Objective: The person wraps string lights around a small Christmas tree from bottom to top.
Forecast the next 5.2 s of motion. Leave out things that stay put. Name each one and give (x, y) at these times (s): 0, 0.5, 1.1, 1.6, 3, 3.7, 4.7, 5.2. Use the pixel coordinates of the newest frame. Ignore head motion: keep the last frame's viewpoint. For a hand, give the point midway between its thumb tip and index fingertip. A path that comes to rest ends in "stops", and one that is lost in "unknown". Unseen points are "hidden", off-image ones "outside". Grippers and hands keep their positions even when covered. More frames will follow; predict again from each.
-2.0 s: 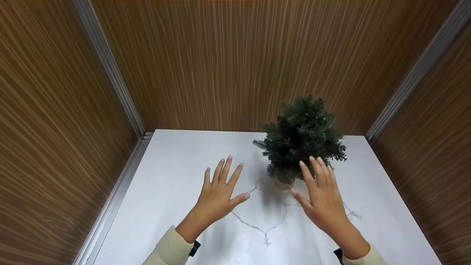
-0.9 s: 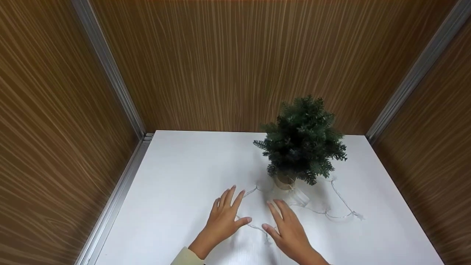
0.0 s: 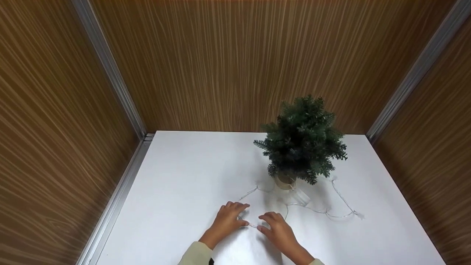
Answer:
star string lights: (288, 205) (288, 205) (287, 205) (287, 205) (281, 213) (293, 210) (302, 191) (312, 180)
left hand: (253, 212) (252, 216) (251, 219) (251, 218) (254, 217) (249, 201) (255, 175) (261, 165)
right hand: (262, 220) (260, 222) (259, 222) (260, 224) (288, 213) (305, 212) (333, 199) (351, 188)

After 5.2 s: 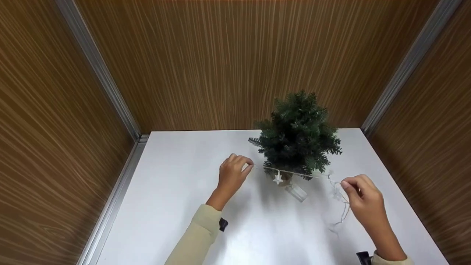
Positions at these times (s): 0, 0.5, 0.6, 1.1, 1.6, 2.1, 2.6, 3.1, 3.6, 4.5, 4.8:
star string lights: (306, 176) (313, 169) (314, 169) (321, 170) (328, 165) (328, 163) (328, 163) (333, 161) (356, 165) (364, 171) (368, 163)
left hand: (256, 162) (264, 156) (266, 156) (270, 158) (276, 160) (278, 162) (283, 161) (333, 158) (378, 158) (374, 153) (373, 153)
right hand: (346, 182) (361, 177) (363, 178) (370, 176) (377, 167) (381, 159) (382, 156) (383, 155) (384, 156) (379, 152) (381, 150)

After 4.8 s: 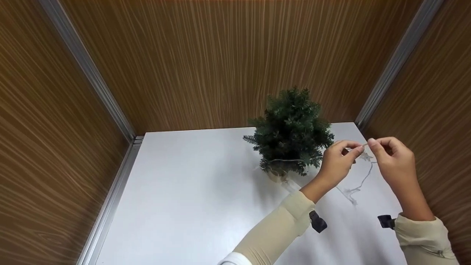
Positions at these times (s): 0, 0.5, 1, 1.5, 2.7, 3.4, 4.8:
star string lights: (361, 157) (358, 161) (360, 156) (359, 156) (358, 156) (355, 155) (357, 148)
left hand: (366, 146) (363, 145) (361, 145) (360, 147) (359, 150) (355, 150) (354, 146)
right hand: (374, 143) (384, 133) (388, 129) (391, 125) (402, 112) (408, 105) (431, 94)

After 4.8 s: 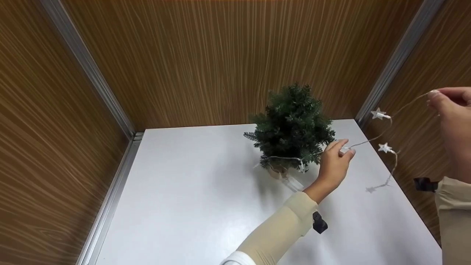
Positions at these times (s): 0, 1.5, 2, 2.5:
star string lights: (358, 145) (357, 150) (353, 155) (350, 153)
left hand: (355, 143) (384, 112) (381, 109) (374, 101)
right hand: (434, 90) (386, 111) (381, 120) (377, 132)

